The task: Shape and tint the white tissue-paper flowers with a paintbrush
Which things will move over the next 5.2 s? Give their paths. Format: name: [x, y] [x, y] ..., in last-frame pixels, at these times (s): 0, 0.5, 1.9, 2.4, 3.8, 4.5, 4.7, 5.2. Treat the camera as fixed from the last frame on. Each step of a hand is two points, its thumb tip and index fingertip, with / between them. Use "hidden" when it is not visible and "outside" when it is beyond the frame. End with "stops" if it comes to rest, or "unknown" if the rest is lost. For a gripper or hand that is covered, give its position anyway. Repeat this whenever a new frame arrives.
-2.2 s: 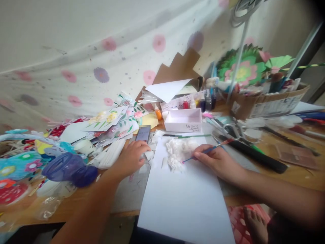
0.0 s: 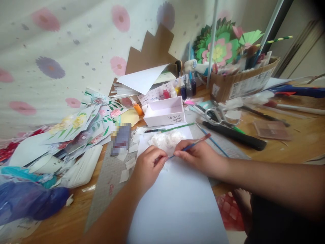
blue-handled paintbrush: [189, 147] [196, 142] [194, 150] [193, 150] [182, 149] [195, 140] [193, 142] [192, 152]
small white tissue-paper piece: hidden hidden [133, 166] [167, 164] [161, 164] [161, 163] [162, 164] hidden
left hand: [165, 158]/[166, 161] [164, 163]/[166, 165] [130, 168]/[130, 168] [166, 159]/[170, 161] [160, 163]/[166, 164] [162, 163]/[167, 158] [160, 162]/[168, 156] [121, 154]/[121, 150]
right hand: [175, 152]/[176, 157] [181, 147]/[183, 154] [180, 154]/[182, 161] [180, 155]/[181, 160] [171, 155]/[171, 158] [181, 143]/[181, 149] [180, 146]/[181, 152] [176, 157]/[176, 159]

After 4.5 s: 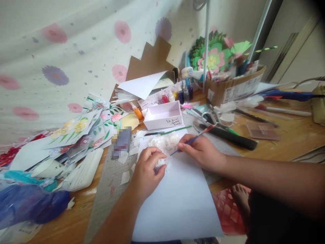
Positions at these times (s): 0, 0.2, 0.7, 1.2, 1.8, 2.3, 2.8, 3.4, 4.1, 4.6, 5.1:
blue-handled paintbrush: [191, 141] [190, 143] [189, 152] [189, 153] [188, 152] [194, 156] [193, 161] [196, 148] [189, 155] [195, 154] [195, 150]
small white tissue-paper piece: hidden hidden hidden [124, 158] [156, 159] [164, 162] [162, 162] [165, 160] [166, 161] [166, 162] [161, 163]
left hand: [161, 164]/[166, 159] [160, 163]/[168, 157] [122, 156]/[122, 152] [122, 155]/[122, 150] [156, 151]/[152, 153] [164, 154]/[163, 157] [161, 150]/[160, 154] [165, 154]/[165, 157] [165, 157]/[167, 160] [165, 160]/[166, 164] [166, 164]/[168, 166]
right hand: [179, 144]/[179, 151] [178, 147]/[179, 153] [175, 157]/[175, 160] [175, 158]/[175, 161] [175, 157]/[175, 159] [179, 161]/[177, 164] [182, 166]/[177, 169] [182, 152]/[181, 155] [180, 160]/[177, 164] [181, 158]/[180, 161] [182, 154]/[183, 158]

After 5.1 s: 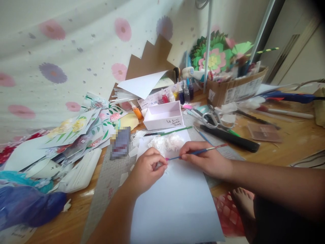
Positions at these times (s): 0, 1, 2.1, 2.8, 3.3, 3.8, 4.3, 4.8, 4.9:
blue-handled paintbrush: [197, 152] [200, 153] [198, 158] [195, 154] [196, 161] [196, 156] stops
small white tissue-paper piece: hidden hidden [166, 162] [166, 163] [162, 160] [161, 167] hidden hidden hidden
left hand: [166, 165]/[168, 167] [126, 174]/[129, 166] [167, 154]/[166, 156] [165, 158]/[167, 159] [167, 165]/[168, 158] [161, 171]/[167, 166] [134, 146]/[137, 141] [143, 141]/[145, 143] [144, 140]/[146, 142]
right hand: [183, 155]/[183, 160] [183, 157]/[184, 161] [184, 164]/[181, 166] [182, 157]/[181, 161] [183, 163]/[180, 167] [183, 159]/[181, 162] [183, 161]/[181, 164] stops

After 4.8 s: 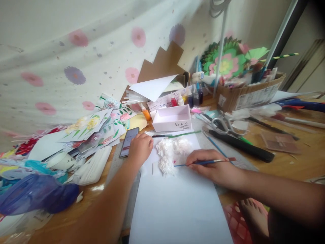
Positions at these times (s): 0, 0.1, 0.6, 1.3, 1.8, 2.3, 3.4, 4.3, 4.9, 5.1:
blue-handled paintbrush: [205, 162] [206, 163] [208, 156] [211, 150] [203, 157] [202, 164] [203, 157] [204, 159] [205, 159] [207, 158]
small white tissue-paper piece: hidden [150, 141] [167, 154] [172, 164] [171, 165] [169, 161] [165, 164] hidden hidden hidden
small white tissue-paper piece: hidden hidden hidden hidden hidden hidden hidden [146, 137] [171, 166] [173, 165]
left hand: [151, 142]/[153, 144] [153, 141]/[155, 143] [169, 151]/[172, 153] [169, 160]/[172, 165] [168, 159]/[170, 163] [170, 160]/[170, 161] [158, 157]/[168, 160] [144, 140]/[145, 143] [171, 156]/[174, 158] [172, 161]/[175, 164]
right hand: [192, 166]/[189, 169] [192, 166]/[189, 169] [191, 159]/[189, 161] [194, 152]/[193, 157] [187, 159]/[186, 163] [188, 165]/[185, 168] [188, 160]/[188, 165] stops

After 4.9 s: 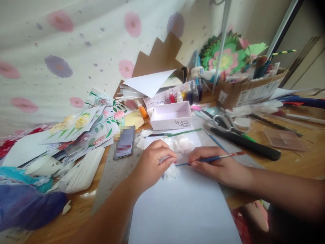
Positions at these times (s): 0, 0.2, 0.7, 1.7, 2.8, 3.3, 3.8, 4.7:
blue-handled paintbrush: [210, 159] [213, 158] [207, 157] [212, 160] [216, 159] [212, 165] [216, 151] [202, 152]
small white tissue-paper piece: hidden hidden hidden hidden [141, 141] [161, 150] [174, 166] [168, 163]
left hand: [173, 156]/[176, 159] [173, 162]/[176, 166] [173, 166]/[176, 168] [170, 169]/[175, 164] [140, 144]/[141, 140] [159, 146]/[161, 148] [173, 162]/[176, 164] [172, 164]/[172, 164]
right hand: [192, 163]/[191, 168] [194, 162]/[193, 167] [190, 159]/[189, 164] [193, 163]/[190, 167] [196, 161]/[192, 164] [196, 167]/[191, 171] [197, 155]/[194, 159] [188, 156]/[185, 161]

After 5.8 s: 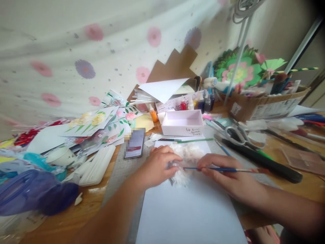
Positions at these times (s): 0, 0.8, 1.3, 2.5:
blue-handled paintbrush: [224, 169] [226, 169] [224, 175] [211, 165]
small white tissue-paper piece: hidden [152, 140] [183, 169] [184, 166]
left hand: [174, 164]/[178, 160] [151, 144]/[153, 146] [184, 160]/[182, 162] [183, 160]/[185, 159]
right hand: [204, 167]/[201, 173] [206, 169]/[202, 172] [204, 174]/[197, 174] [198, 167]/[196, 175]

